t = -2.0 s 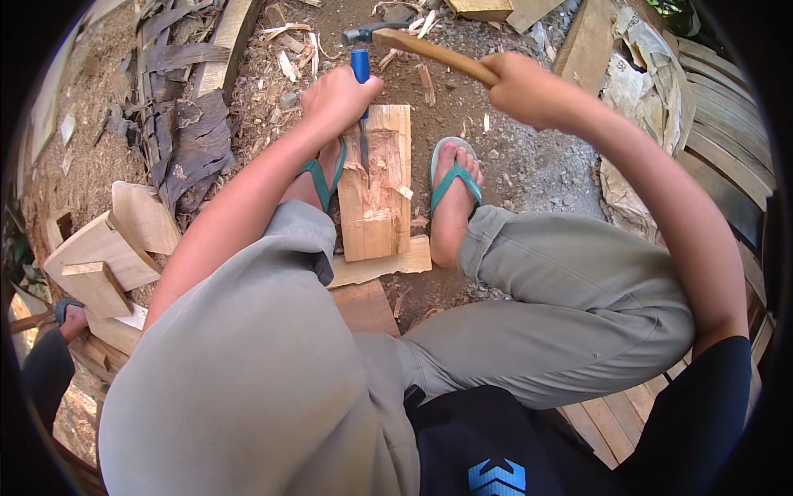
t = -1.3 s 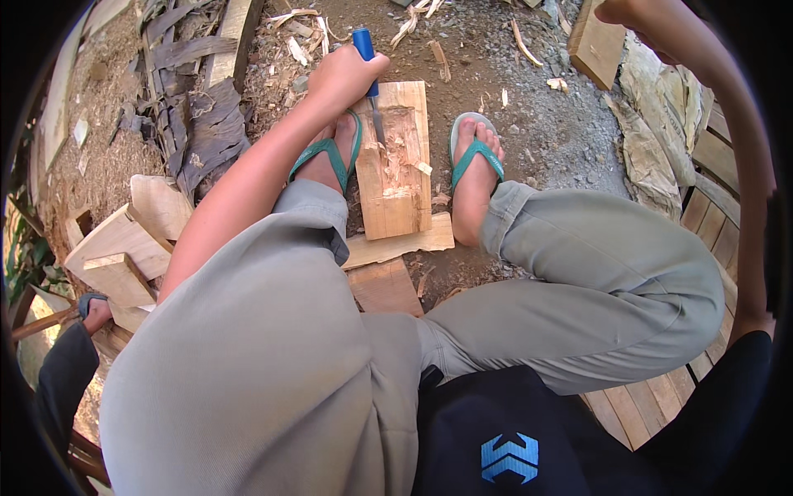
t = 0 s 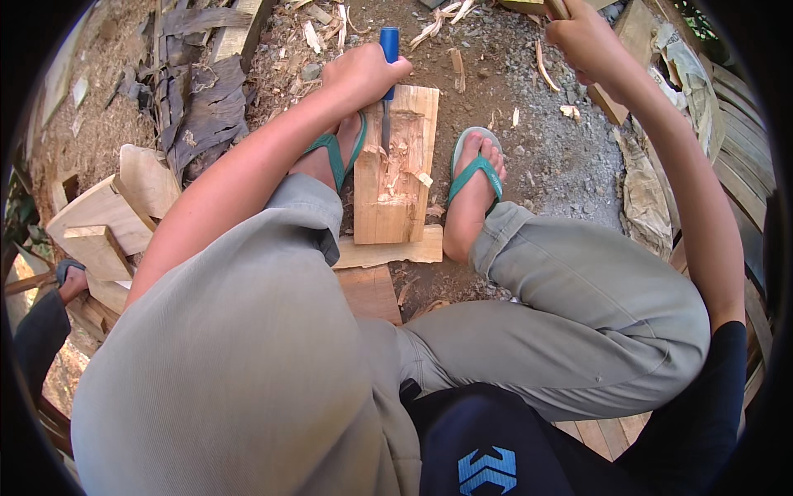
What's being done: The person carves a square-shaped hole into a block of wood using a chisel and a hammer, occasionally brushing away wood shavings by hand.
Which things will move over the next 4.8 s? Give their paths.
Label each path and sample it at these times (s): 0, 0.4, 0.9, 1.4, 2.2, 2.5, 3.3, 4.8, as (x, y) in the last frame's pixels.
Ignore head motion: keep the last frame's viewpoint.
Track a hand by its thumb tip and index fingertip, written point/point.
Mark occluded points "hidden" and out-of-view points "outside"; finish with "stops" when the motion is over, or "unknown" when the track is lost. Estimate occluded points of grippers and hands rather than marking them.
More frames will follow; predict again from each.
blue-handled chisel: (388, 93) (390, 92) (408, 107) (384, 94) (385, 96) (383, 96) (384, 117) (357, 140)
wooden-handled claw hammer: (554, 5) (522, 17) (628, 16) (485, 24) (451, 45) (474, 17) hidden (473, 125)
left hand: (406, 64)/(378, 78) (408, 65)/(379, 78) (432, 83)/(400, 93) (401, 65)/(375, 77) (400, 68)/(373, 81) (400, 70)/(374, 82) (406, 88)/(378, 101) (357, 121)/(329, 121)
right hand: (553, 40)/(552, 28) (550, 69)/(539, 54) (613, 36)/(623, 23) (521, 78)/(519, 63) (524, 92)/(516, 76) (522, 78)/(522, 69) (575, 23)/(575, 17) (473, 182)/(474, 167)

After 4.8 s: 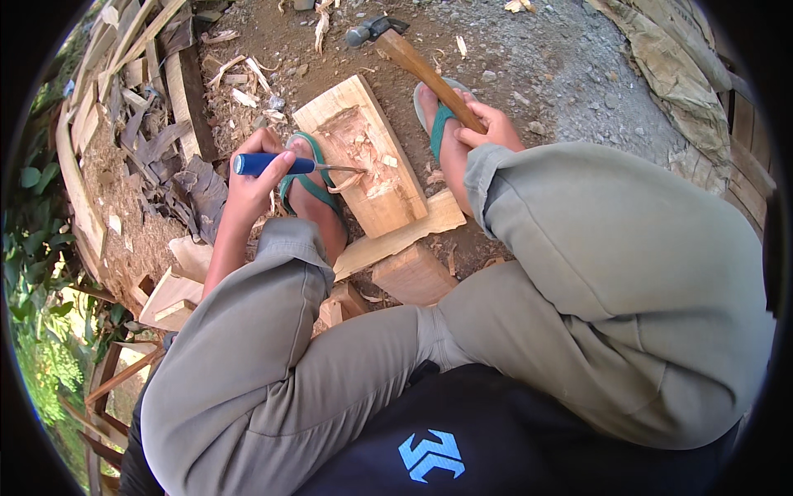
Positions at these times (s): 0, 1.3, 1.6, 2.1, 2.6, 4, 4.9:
blue-handled chisel: (304, 166) (298, 147) (305, 133) (310, 122) (306, 123) stops
left hand: (291, 154)/(275, 165) (281, 133)/(283, 123) (288, 114)/(293, 108) (295, 100)/(298, 99) (292, 101)/(296, 102) (286, 102)/(288, 104) (286, 102)/(289, 104)

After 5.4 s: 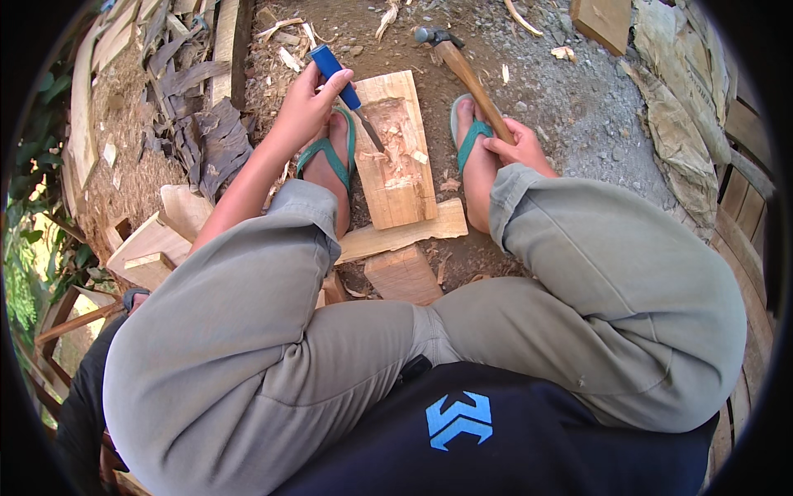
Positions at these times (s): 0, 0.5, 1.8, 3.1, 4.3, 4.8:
blue-handled chisel: (351, 99) (371, 85) (364, 92) (370, 94) (369, 95) (376, 96)
wooden-handled claw hammer: (471, 82) outside hidden (419, 19) hidden (444, 5)
left hand: (349, 71)/(344, 76) (375, 48)/(364, 53) (370, 57)/(361, 61) (376, 64)/(364, 68) stops
right hand: (486, 135)/(485, 127) (562, 26)/(558, 20) outside (494, 25)/(491, 21) (495, 21)/(478, 16) (494, 21)/(480, 19)

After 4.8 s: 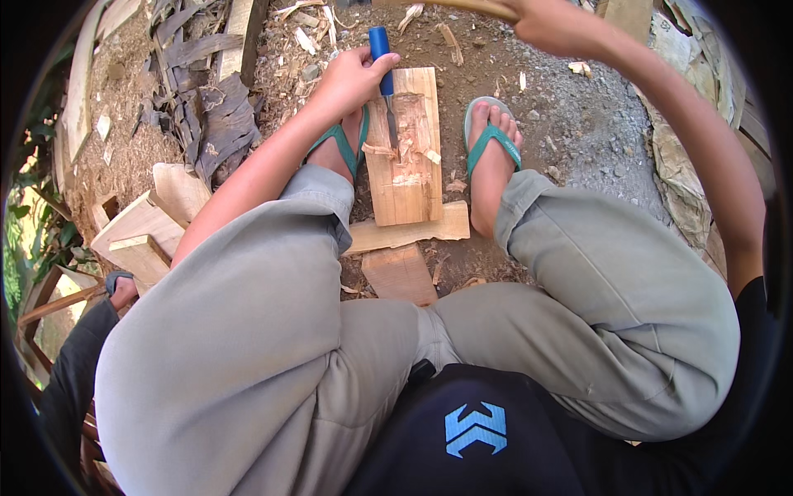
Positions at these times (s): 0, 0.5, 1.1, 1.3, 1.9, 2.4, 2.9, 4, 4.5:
wooden-handled claw hammer: (468, 4) (493, 4) (528, 7) (501, 10) (427, 26) (430, 28) (433, 30) hidden hidden
left hand: (394, 55)/(377, 62) (393, 44)/(377, 45) (399, 53)/(387, 56) (396, 43)/(375, 56) (388, 49)/(369, 60) (398, 48)/(380, 61) (388, 51)/(373, 64) (399, 57)/(377, 63) (402, 55)/(384, 67)
right hand: (517, 26)/(502, 22) (521, 18)/(514, 12) (537, 24)/(526, 15) outside (500, 24)/(485, 21) (527, 9)/(518, 10) (505, 40)/(496, 38) outside outside

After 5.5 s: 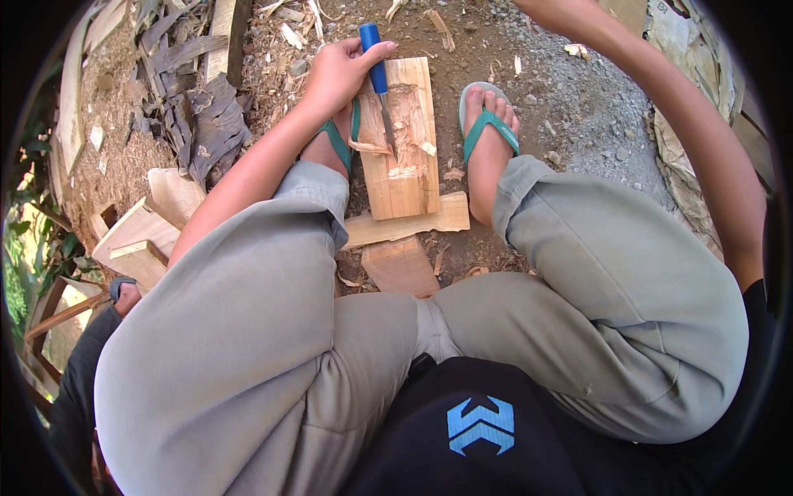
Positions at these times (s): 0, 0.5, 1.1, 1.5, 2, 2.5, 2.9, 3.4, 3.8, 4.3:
blue-handled chisel: (380, 88) (378, 100) (369, 92) (374, 93) (378, 94) (376, 106) (373, 94) (381, 94) (371, 98) (370, 122)
wooden-handled claw hammer: hidden hidden outside (432, 5) (477, 2) hidden hidden hidden (432, 24) hidden
left hand: (390, 48)/(372, 66) (392, 64)/(370, 70) (385, 52)/(357, 67) (384, 56)/(365, 72) (389, 54)/(369, 70) (391, 71)/(367, 76) (384, 59)/(358, 70) (384, 60)/(356, 78) (381, 61)/(353, 79) (380, 101)/(345, 95)
right hand: (512, 8)/(497, 3) (541, 1)/(539, 2) (499, 29)/(475, 17) (490, 22)/(475, 19) (507, 31)/(484, 24) (516, 2)/outside outside (494, 38)/(476, 32) (506, 40)/(484, 29) outside

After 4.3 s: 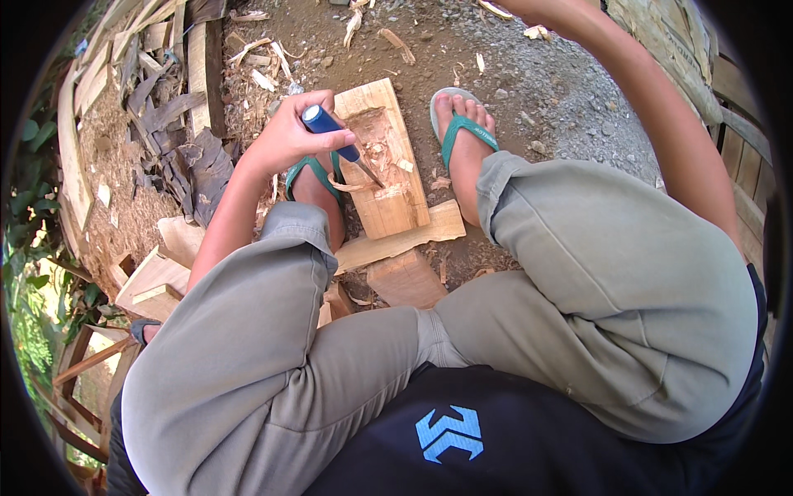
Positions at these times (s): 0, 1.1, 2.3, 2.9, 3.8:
blue-handled chisel: (347, 149) (311, 107) (250, 88) (202, 115) (207, 133)
left hand: (353, 127)/(321, 127) (296, 67)/(291, 87) (189, 63)/(205, 79) (136, 125)/(151, 132) (142, 139)/(156, 145)
right hand: outside (497, 10)/(489, 6) (501, 61)/(513, 54) (373, 110)/(365, 85) (383, 159)/(375, 139)

